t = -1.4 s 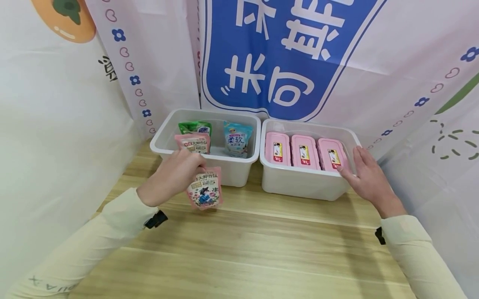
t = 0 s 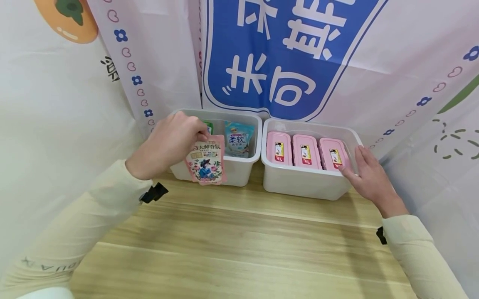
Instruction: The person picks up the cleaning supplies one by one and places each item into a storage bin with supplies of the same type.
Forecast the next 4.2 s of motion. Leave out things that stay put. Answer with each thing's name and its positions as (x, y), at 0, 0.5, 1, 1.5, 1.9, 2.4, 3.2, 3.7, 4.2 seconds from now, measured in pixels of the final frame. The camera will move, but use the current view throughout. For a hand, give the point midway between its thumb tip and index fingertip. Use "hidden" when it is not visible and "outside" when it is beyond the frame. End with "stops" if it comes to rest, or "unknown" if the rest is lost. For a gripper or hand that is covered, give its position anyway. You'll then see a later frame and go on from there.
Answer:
pink detergent pouch: (206, 160) (209, 148) (215, 135) (220, 126) (224, 123) (227, 127) (231, 136) (230, 143) (233, 147)
left hand: (201, 139) (205, 123) (212, 109) (217, 99) (220, 97) (223, 102) (226, 115) (227, 125) (228, 132)

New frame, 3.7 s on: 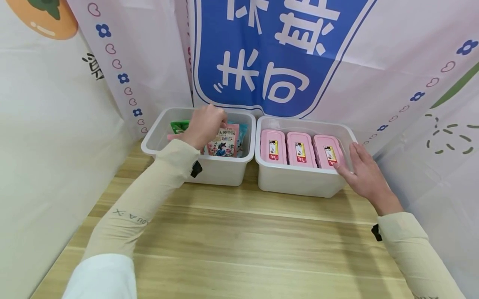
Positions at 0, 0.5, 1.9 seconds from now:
pink detergent pouch: (223, 143) (225, 146) (230, 151)
left hand: (219, 124) (220, 132) (225, 141)

